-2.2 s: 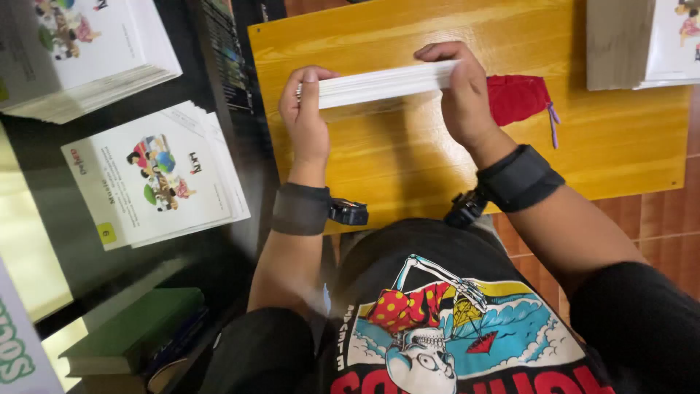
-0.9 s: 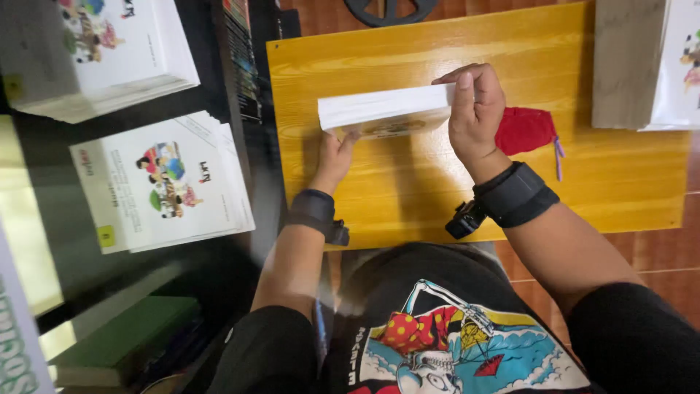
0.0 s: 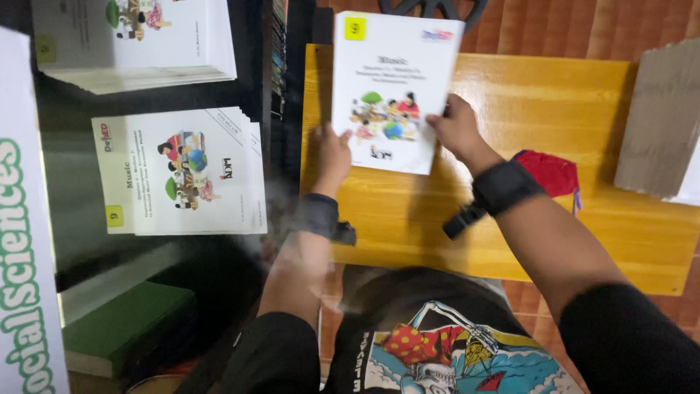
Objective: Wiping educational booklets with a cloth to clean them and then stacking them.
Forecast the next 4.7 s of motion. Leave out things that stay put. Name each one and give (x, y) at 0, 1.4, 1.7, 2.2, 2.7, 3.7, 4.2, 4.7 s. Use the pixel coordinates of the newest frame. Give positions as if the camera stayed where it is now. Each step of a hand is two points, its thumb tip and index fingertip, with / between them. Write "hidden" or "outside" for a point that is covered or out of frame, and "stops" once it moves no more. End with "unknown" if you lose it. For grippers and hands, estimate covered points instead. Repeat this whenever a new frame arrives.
small stack of white Music booklets: (392, 93) (349, 73) (354, 67) (369, 65) (340, 75) stops
white Music booklet: hidden hidden hidden (387, 68) (403, 83) (498, 118) stops
red and blue cloth: (545, 175) (545, 175) (541, 154) (580, 167) (595, 175) (495, 163) (463, 84) (477, 125)
left hand: (351, 131)/(334, 119) (320, 106)/(299, 94) (323, 101)/(304, 93) (345, 100)/(335, 90) (356, 106)/(341, 81) (448, 179)/(440, 129) (448, 175)/(441, 128) (448, 173)/(440, 125)
right hand: (429, 117)/(434, 103) (411, 102)/(438, 83) (515, 170)/(537, 152) (660, 250)/(688, 243) (592, 202)/(603, 185) (489, 181)/(499, 154) (455, 111)/(463, 75) (473, 149)/(477, 119)

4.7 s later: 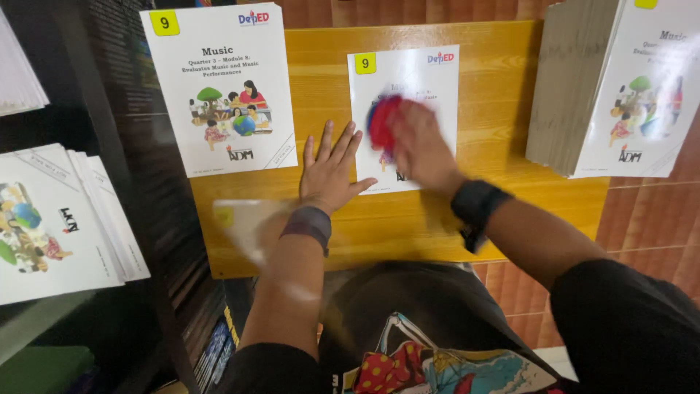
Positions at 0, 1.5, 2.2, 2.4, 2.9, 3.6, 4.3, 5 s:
red and blue cloth: (396, 126) (422, 62) (399, 146) (404, 135) (378, 133) (395, 195) (457, 65) (449, 140)
left hand: (375, 182)/(356, 131) (384, 181)/(363, 131) (380, 181)/(361, 129) (380, 182)/(362, 132) (381, 187)/(354, 125) (375, 144)/(371, 97) (376, 152)/(374, 103) (387, 131)/(357, 110)
right hand: (396, 153)/(394, 120) (397, 85)/(427, 40) (396, 179)/(391, 143) (405, 162)/(395, 130) (371, 170)/(363, 132) (403, 218)/(387, 187) (431, 98)/(453, 56) (438, 172)/(447, 134)

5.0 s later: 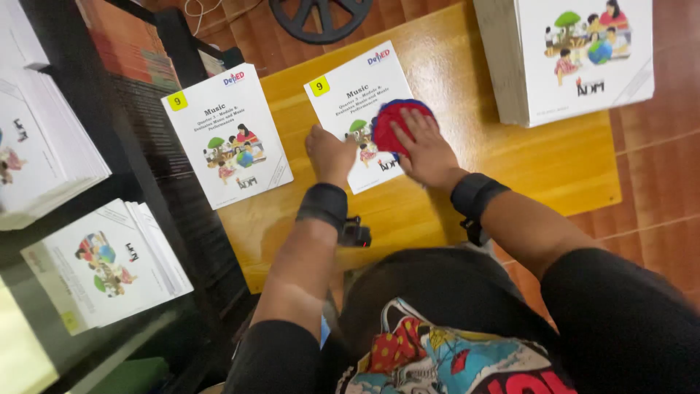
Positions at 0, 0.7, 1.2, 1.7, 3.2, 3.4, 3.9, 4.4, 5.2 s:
white Music booklet: (365, 116) (361, 98) (386, 133) (387, 150) stops
red and blue cloth: (401, 128) (399, 118) (453, 115) (353, 109) (401, 94) (352, 111) (373, 169) (412, 125) (382, 186)
left hand: (350, 136)/(322, 127) (360, 122)/(350, 111) (367, 194)/(360, 147) (364, 201)/(363, 155) (360, 202)/(362, 153) (364, 200)/(355, 147) (368, 182)/(352, 135) (361, 180)/(354, 137) (345, 171)/(351, 138)
right hand: (399, 158)/(394, 123) (387, 138)/(390, 113) (457, 126)/(465, 100) (351, 139)/(342, 116) (386, 107)/(388, 84) (347, 132)/(340, 110) (366, 192)/(348, 174) (410, 148)/(405, 128) (390, 206)/(377, 192)

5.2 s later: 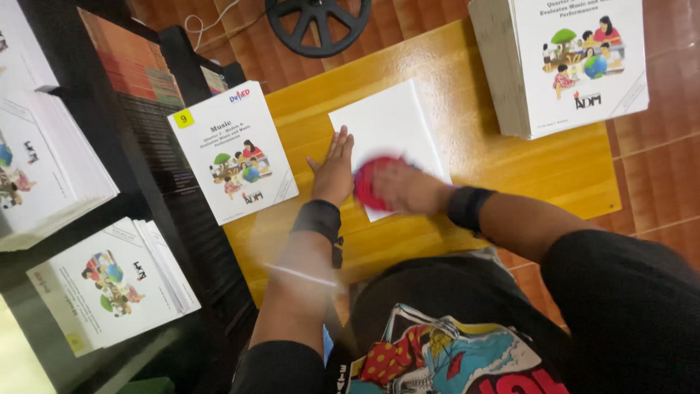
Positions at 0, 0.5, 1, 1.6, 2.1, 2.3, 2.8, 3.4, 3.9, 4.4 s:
red and blue cloth: (382, 183) (382, 182) (345, 111) (417, 197) (380, 210) (417, 124) (371, 96) (410, 157) (389, 182) (379, 132)
left hand: (345, 169)/(350, 136) (346, 171)/(351, 136) (357, 178)/(347, 139) stops
right hand: (390, 202)/(377, 189) (388, 206)/(375, 189) (352, 132)/(333, 113) (425, 208)/(409, 194) (393, 235)/(374, 222) (411, 147)/(405, 126) (372, 120)/(365, 99) (418, 176)/(405, 160) (396, 207)/(378, 188) (374, 155)/(367, 134)

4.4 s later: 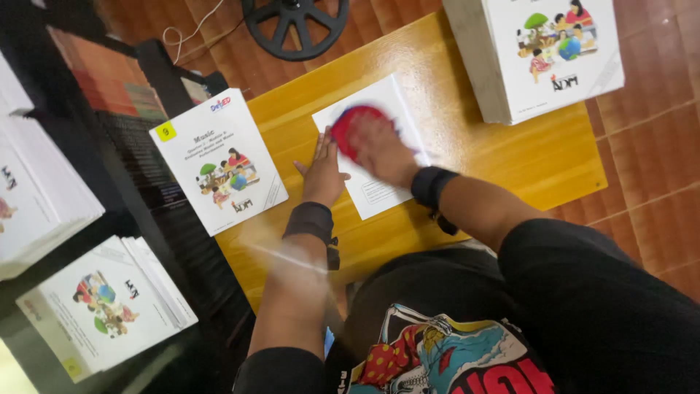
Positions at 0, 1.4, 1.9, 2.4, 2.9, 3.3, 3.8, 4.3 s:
white Music booklet: (373, 147) (375, 149) (367, 167) (405, 154) (418, 176) (421, 174) (459, 175) (519, 190)
red and blue cloth: (362, 134) (403, 105) (388, 133) (391, 85) (364, 136) (381, 108) (474, 132) (548, 134)
left hand: (343, 177)/(335, 140) (344, 178)/(335, 135) (369, 114)/(358, 91) (361, 116)/(363, 106) (379, 153)/(369, 110) (374, 120)/(373, 103) (412, 143)/(413, 138) (485, 151)/(494, 144)
right hand: (359, 157)/(351, 136) (393, 90)/(407, 82) (379, 122)/(370, 102) (405, 96)/(411, 64) (363, 188)/(369, 119) (384, 145)/(394, 120) (466, 163)/(490, 143) (542, 160)/(571, 141)

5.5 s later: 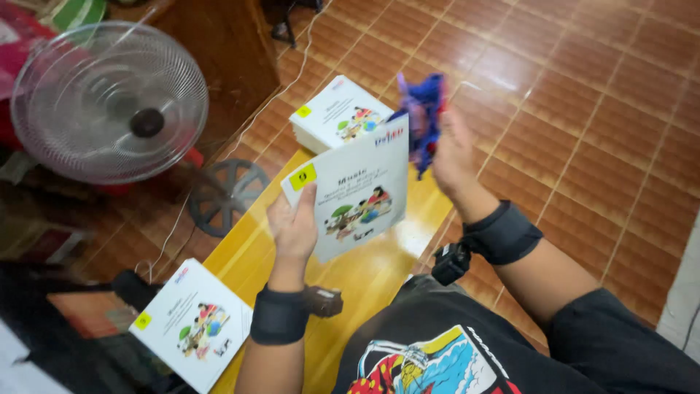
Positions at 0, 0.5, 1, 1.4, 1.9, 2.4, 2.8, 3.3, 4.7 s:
white Music booklet: (352, 192) (237, 234) (157, 333) (144, 346) (153, 314) (247, 321) (191, 308) (160, 272) (221, 304)
red and blue cloth: (424, 120) (303, 208) (199, 289) (218, 301) (250, 267) (219, 275) (272, 227) (256, 256) (302, 265)
left hand: (312, 188)/(315, 184) (173, 256)/(177, 242) (79, 389)/(90, 373) outside (97, 383)/(89, 364) (240, 301)/(213, 296) (159, 333)/(155, 332) (139, 315)/(135, 305) (198, 342)/(189, 333)
right hand: (440, 112)/(421, 98) (305, 202)/(300, 197) (206, 273)/(194, 264) (223, 290)/(213, 283) (260, 259)/(257, 250) (259, 261)/(246, 254) (282, 220)/(278, 212) (264, 246)/(257, 238) (315, 276)/(301, 252)

